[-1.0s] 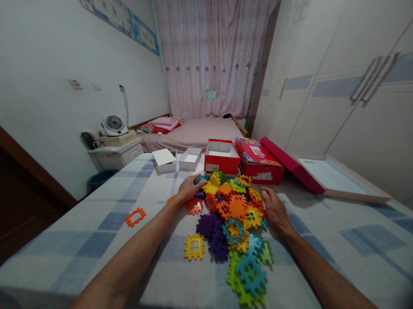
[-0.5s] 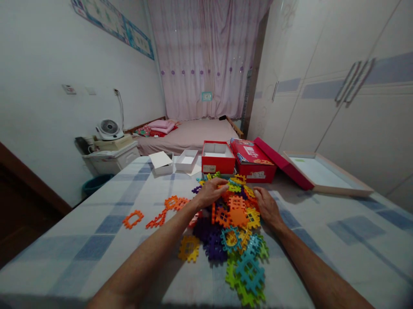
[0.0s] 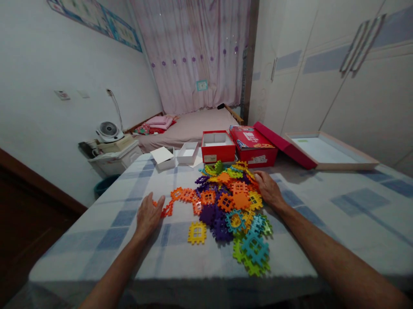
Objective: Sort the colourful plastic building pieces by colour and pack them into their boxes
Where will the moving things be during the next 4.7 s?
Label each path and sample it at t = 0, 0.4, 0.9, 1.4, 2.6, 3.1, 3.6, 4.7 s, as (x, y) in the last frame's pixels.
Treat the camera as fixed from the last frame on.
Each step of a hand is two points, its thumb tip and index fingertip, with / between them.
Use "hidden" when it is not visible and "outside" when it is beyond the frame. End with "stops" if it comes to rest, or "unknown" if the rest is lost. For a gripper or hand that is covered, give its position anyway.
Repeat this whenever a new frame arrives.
pile of colourful plastic building pieces: (229, 206) (229, 206) (229, 203) (226, 203) (228, 193) (232, 200) (229, 203) (230, 196)
orange open frame piece: (173, 195) (197, 181) hidden hidden hidden hidden hidden hidden
yellow window piece: (197, 233) (197, 233) (197, 233) (197, 233) (197, 233) (197, 233) (197, 233) (209, 229)
left hand: (162, 199)/(158, 194) (201, 181)/(200, 177) (233, 280)/(245, 227) (219, 185)/(215, 171) (207, 176)/(205, 172) (234, 177)/(236, 172) (208, 166)/(209, 167) (210, 243)/(211, 195)
right hand: (257, 175)/(252, 176) (256, 175)/(251, 176) (270, 276)/(246, 222) (238, 190)/(235, 178) (253, 172)/(253, 167) (248, 173)/(244, 168) (239, 166)/(239, 168) (259, 201)/(258, 183)

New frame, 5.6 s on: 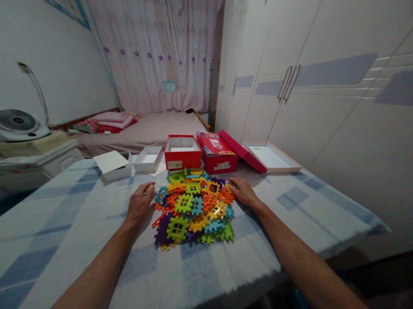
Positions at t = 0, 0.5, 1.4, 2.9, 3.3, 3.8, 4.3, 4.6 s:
small bunch of yellow building pieces: (212, 187) (212, 187) (217, 185) (277, 188) (284, 185) (281, 192) stops
left hand: (155, 186)/(157, 184) (160, 191)/(160, 189) (161, 192)/(162, 190) (161, 192)/(162, 192) (161, 191)/(162, 189) (164, 191)/(166, 185) stops
right hand: (230, 185)/(226, 181) (233, 192)/(232, 190) (218, 186)/(217, 181) (279, 185)/(281, 186) (287, 178)/(288, 173) (208, 187)/(202, 186) (204, 186)/(206, 186) (208, 180)/(210, 180)

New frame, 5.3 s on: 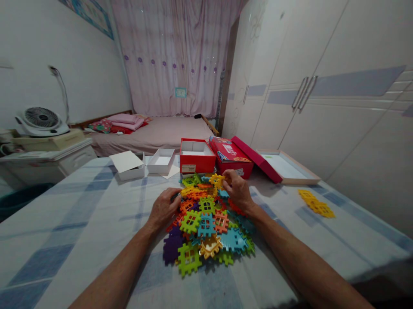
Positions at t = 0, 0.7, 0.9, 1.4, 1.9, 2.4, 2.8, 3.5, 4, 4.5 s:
yellow building piece: (217, 182) (299, 197) stops
bunch of yellow building pieces: hidden hidden hidden (194, 192) (198, 186) (196, 186) (194, 185) (186, 182) (181, 181) (243, 183)
left hand: (181, 195)/(184, 192) (182, 194)/(182, 191) (186, 197)/(187, 189) (184, 199)/(187, 196) (183, 194)/(184, 197) (182, 195)/(181, 201) (180, 192)/(179, 199) (174, 186)/(178, 192) (169, 181)/(178, 186) (177, 190)/(183, 188)
right hand: (224, 181)/(223, 177) (307, 191)/(306, 185) (265, 190)/(260, 188) (213, 182)/(209, 179) (222, 178)/(219, 184) (211, 193)/(213, 191) (211, 191)/(209, 182) (198, 177)/(195, 172) (186, 179)/(187, 178) (244, 182)/(246, 180)

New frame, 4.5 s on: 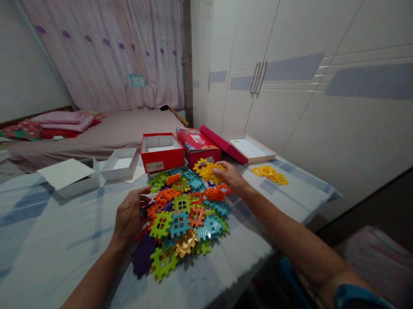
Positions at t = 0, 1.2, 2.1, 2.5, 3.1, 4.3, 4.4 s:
bunch of yellow building pieces: (208, 171) (263, 175) stops
yellow frame piece: hidden (175, 183) (189, 168) (254, 169) (254, 169) hidden hidden
small bunch of orange building pieces: (217, 192) (217, 192) (217, 192) (217, 192) (210, 192) (231, 173) (240, 174)
left hand: (139, 194)/(149, 191) (149, 194)/(156, 198) (144, 195)/(152, 197) (144, 195)/(153, 197) stops
right hand: (211, 170)/(214, 167) (180, 187)/(180, 185) (193, 167)/(190, 170) (257, 172)/(258, 172) (215, 193)/(213, 189) (232, 171)/(231, 173) (241, 170)/(241, 174)

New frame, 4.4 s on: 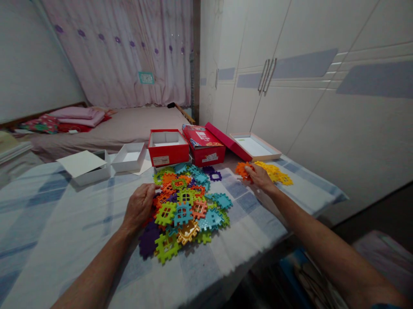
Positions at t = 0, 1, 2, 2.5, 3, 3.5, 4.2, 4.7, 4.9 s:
orange window piece: (199, 209) (199, 200) (230, 163) (234, 167) stops
yellow-orange frame piece: (188, 233) (188, 233) (188, 233) (185, 221) (195, 204) (185, 204) (165, 212) (167, 206) (182, 190)
light blue window piece: (183, 215) (183, 215) (178, 207) (165, 198) hidden hidden hidden hidden hidden
left hand: (154, 187)/(160, 190) (176, 201)/(183, 191) (185, 215)/(184, 198) (168, 191)/(162, 195) (145, 186)/(147, 180) (163, 192)/(162, 184) (153, 189)/(156, 186) (153, 190)/(157, 189) (154, 190)/(157, 189)
right hand: (245, 167)/(245, 171) (196, 210)/(190, 191) (229, 168)/(229, 162) (189, 224)/(193, 209) (202, 212)/(196, 196) (189, 212)/(184, 198) (175, 221)/(168, 211) (172, 219)/(168, 209) (184, 202)/(180, 183)

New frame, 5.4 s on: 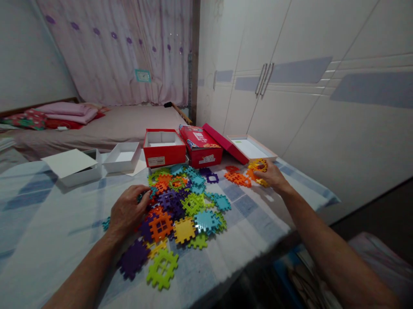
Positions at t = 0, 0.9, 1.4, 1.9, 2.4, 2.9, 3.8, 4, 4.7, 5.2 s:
yellow-orange frame piece: (259, 167) (269, 173) hidden hidden hidden hidden hidden hidden hidden hidden
orange lattice piece: hidden hidden hidden hidden hidden (135, 185) (126, 184) (124, 186) (129, 181) (175, 170)
solid orange square piece: hidden hidden (153, 185) (153, 185) (153, 185) (153, 185) (147, 188) (143, 190) (135, 175) (180, 163)
left hand: (150, 193)/(151, 192) (150, 193)/(151, 193) (149, 192)/(152, 192) (150, 197)/(151, 192) (150, 197)/(152, 191) (136, 183)/(140, 184) (115, 182)/(128, 183) (108, 184)/(122, 185) (114, 181)/(128, 186) (148, 188)/(145, 181)
right hand: (253, 172)/(255, 164) (263, 167)/(266, 169) (251, 166)/(251, 164) (195, 180)/(191, 177) (182, 189)/(176, 179) (182, 185)/(178, 177) (163, 182)/(164, 186) (153, 186)/(155, 187) (138, 176)/(137, 175) (182, 164)/(183, 160)

